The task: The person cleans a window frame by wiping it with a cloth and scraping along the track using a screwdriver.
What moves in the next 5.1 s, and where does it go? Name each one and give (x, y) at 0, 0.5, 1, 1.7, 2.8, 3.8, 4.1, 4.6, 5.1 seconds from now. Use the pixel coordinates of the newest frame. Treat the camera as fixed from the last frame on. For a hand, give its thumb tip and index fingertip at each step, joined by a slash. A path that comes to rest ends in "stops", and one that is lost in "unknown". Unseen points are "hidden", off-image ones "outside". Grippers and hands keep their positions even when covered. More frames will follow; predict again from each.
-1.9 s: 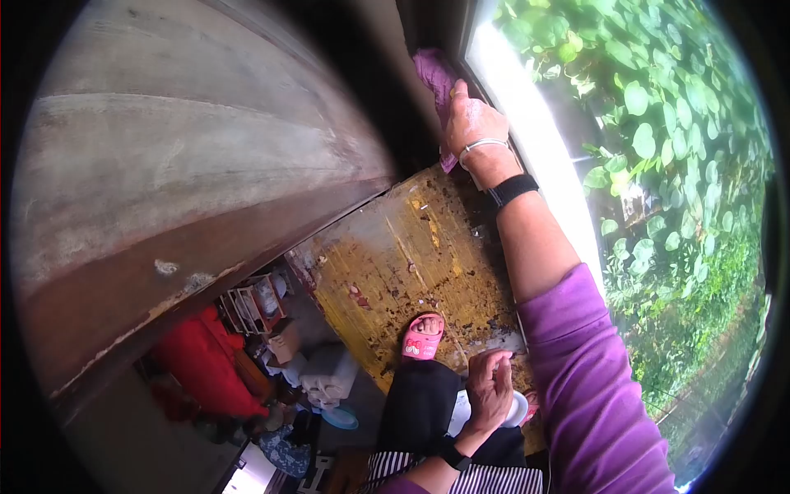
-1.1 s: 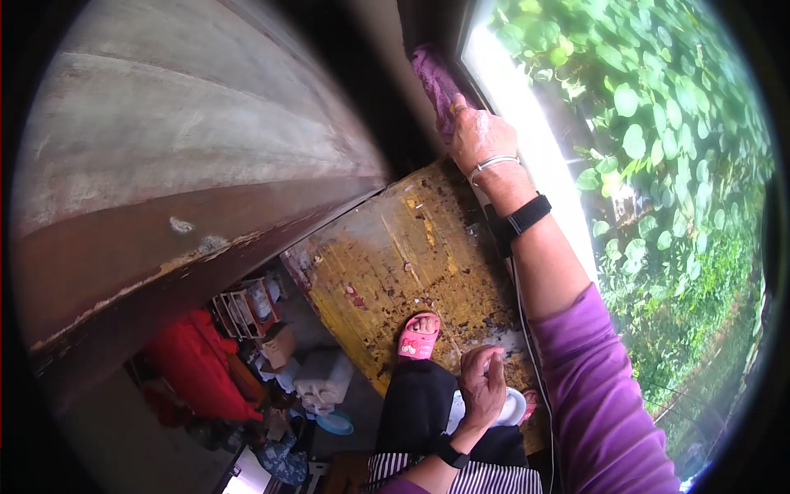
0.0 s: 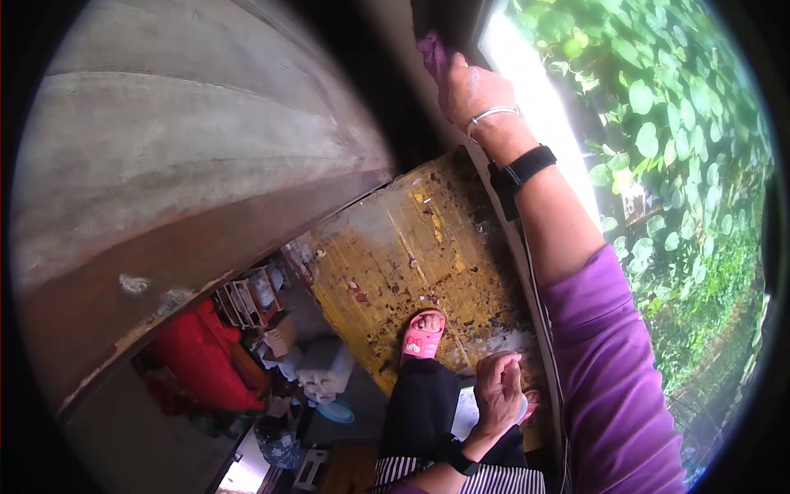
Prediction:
purple cloth: (434, 59) (434, 61) (449, 82) (532, 260) (545, 314) (534, 249) (519, 208) (452, 78) (482, 142)
yellow-handled screwdriver: hidden hidden hidden (550, 277) (565, 323) (546, 262) (532, 219) (547, 277) (555, 322)
left hand: (516, 362)/(516, 358) (511, 379)/(511, 375) (495, 380)/(494, 376) (507, 391)/(510, 386) (491, 390)/(494, 385) (506, 385)/(509, 382) (500, 379)/(503, 376) (496, 371)/(499, 367) (489, 379)/(492, 374)
right hand: (462, 87)/(462, 74) (453, 92)/(453, 73) (478, 127)/(480, 123) (551, 305)/(564, 270) (560, 352)/(568, 338) (555, 289)/(555, 259) (540, 249)/(544, 215) (470, 110)/(477, 88) (507, 194)/(511, 161)

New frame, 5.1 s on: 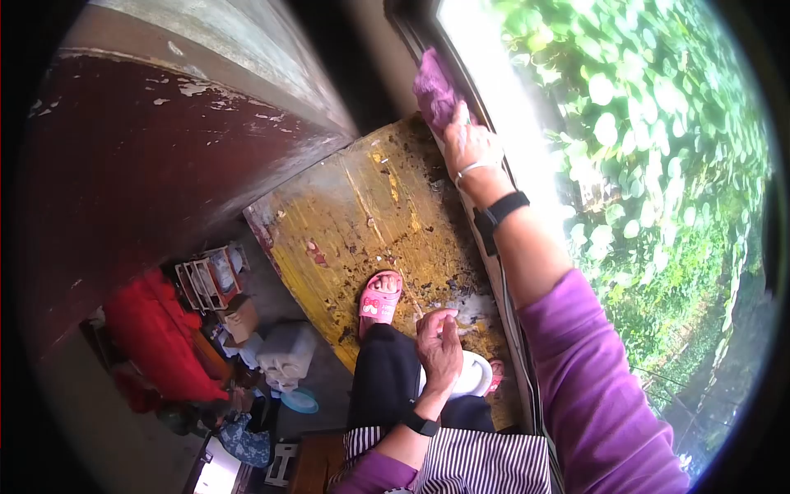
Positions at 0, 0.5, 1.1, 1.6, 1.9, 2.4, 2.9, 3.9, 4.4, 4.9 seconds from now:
purple cloth: (434, 91) (506, 263) (510, 268) (508, 265) (501, 245) (431, 76) (409, 33) (455, 118) (398, 22) (427, 70)
yellow-handled screwdriver: (511, 263) (519, 303) (518, 306) (512, 295) (507, 261) (441, 93) (449, 108) (464, 137) hidden hidden
left hand: (449, 318)/(452, 314) (452, 331)/(454, 328) (456, 332)/(458, 329) (453, 330)/(457, 328) (456, 335)/(459, 331) (445, 311)/(448, 308) (439, 320)/(442, 317) (447, 316)/(451, 313) (446, 309)/(450, 306) (443, 315)/(444, 313)
right hand: (457, 136)/(461, 109) (516, 330)/(532, 294) (518, 330)/(525, 301) (513, 321)/(521, 291) (511, 291)/(516, 257) (446, 107)/(452, 96) (425, 76)/(426, 71) (472, 158)/(475, 131) (408, 48)/(407, 41) (449, 116)/(447, 107)

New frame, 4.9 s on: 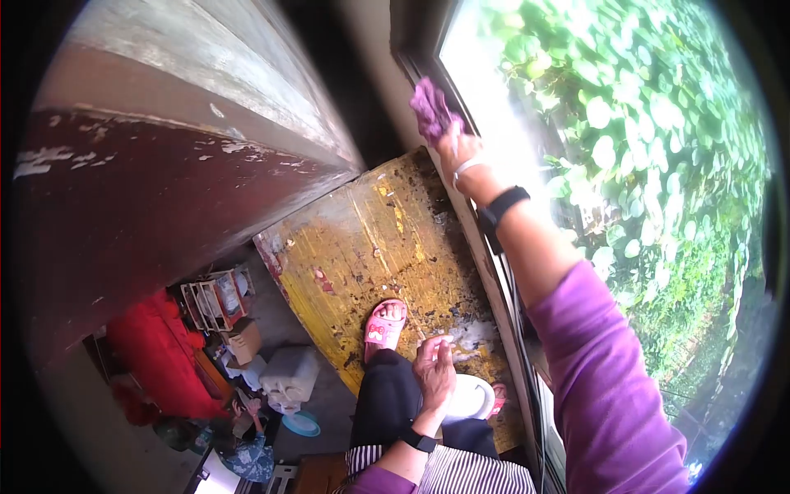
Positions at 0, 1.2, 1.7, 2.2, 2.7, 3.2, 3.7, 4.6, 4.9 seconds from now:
purple cloth: (431, 110) (517, 321) (513, 310) (513, 307) (488, 232) (421, 85) (425, 100) (511, 306) (513, 308)
yellow-handled screwdriver: hidden (519, 354) (512, 336) (513, 332) (500, 249) hidden hidden (519, 331) (519, 340)
left hand: (446, 341)/(447, 338) (456, 363)/(458, 359) (460, 366)/(463, 362) (451, 359)/(454, 358) (456, 350)/(458, 348) (451, 329)/(455, 328) (442, 339)/(447, 337) (453, 351)/(457, 349) (454, 352)/(456, 350)
right hand: (451, 154)/(450, 145) (516, 377)/(531, 352) (507, 355)/(523, 332) (506, 347)/(524, 327) (501, 268)/(510, 245) (435, 116)/(443, 104) (445, 148)/(444, 138) (515, 355)/(532, 328) (512, 361)/(528, 336)

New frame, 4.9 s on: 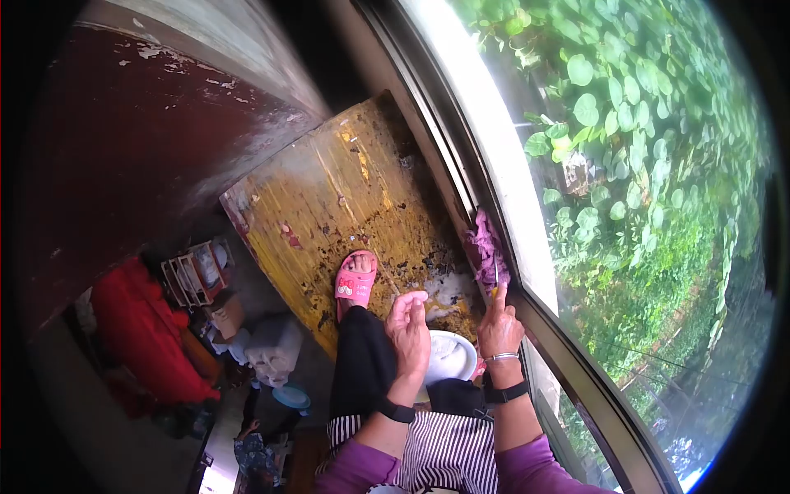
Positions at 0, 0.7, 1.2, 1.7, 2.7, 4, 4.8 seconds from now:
purple cloth: (488, 252) (485, 244) (483, 245) (452, 168) (372, 40) (479, 236) (372, 17)
yellow-handled screwdriver: (496, 288) (491, 275) (500, 268) (469, 186) hidden (484, 261) hidden
right hand: (489, 312)/(505, 284) (485, 295)/(503, 267) (502, 293)/(509, 260) (478, 212)/(479, 180) (386, 68)/(388, 68) (486, 281)/(493, 253) (376, 47)/(380, 45)

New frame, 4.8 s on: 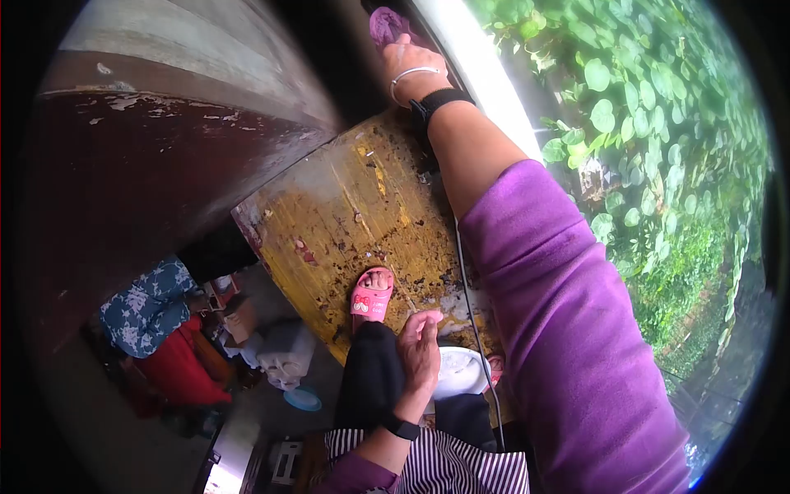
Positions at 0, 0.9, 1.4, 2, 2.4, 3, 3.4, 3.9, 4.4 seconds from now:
purple cloth: (389, 27) (511, 284) (408, 49) (420, 75) (404, 70) (404, 70) outside (382, 19) (389, 21)
yellow-handled screwdriver: hidden (507, 319) (412, 63) (423, 88) (419, 63) outside (380, 6) (393, 13) (391, 22)
left hand: (431, 315)/(437, 316) (450, 325)/(454, 321) (430, 298)/(435, 298) (428, 303)/(435, 301) (429, 305)/(434, 303) (431, 296)/(436, 296) stops
right hand: (395, 61)/(398, 58) (499, 344)/(517, 311) (410, 85)/(419, 77) (424, 117)/(431, 80) (425, 86)/(435, 70) (385, 18)/(397, 6) (380, 30)/(389, 8) (401, 50)/(399, 12) (402, 55)/(404, 22)

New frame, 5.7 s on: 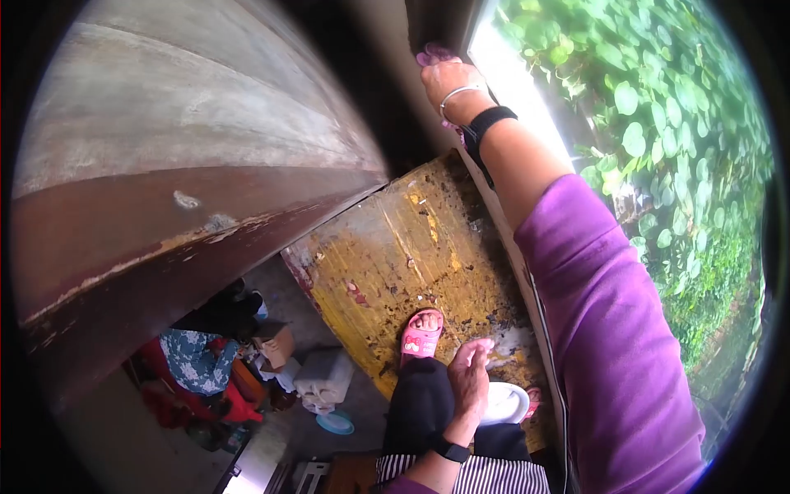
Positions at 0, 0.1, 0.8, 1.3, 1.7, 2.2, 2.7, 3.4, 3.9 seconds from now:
purple cloth: (436, 59) (435, 58) (518, 211) (543, 276) (541, 279) (537, 261) (560, 270) (498, 334) (531, 347)
yellow-handled screwdriver: hidden hidden hidden (550, 285) (551, 305) (549, 298) (577, 318) (546, 401) hidden
left hand: (485, 346)/(488, 342) (482, 345)/(484, 342) (492, 358)/(496, 355) (494, 364)/(500, 360) (496, 369)/(501, 365) (493, 369)/(498, 365) (497, 365)/(501, 359) (521, 372)/(519, 364) (530, 398)/(525, 377)
right hand: (438, 86)/(434, 82) (437, 86)/(432, 81) (517, 246)/(518, 243) (548, 309)/(557, 284) (547, 324)/(554, 312) (542, 299)/(558, 281) (562, 321)/(572, 320) (545, 412)/(552, 396) (511, 390)/(517, 373)

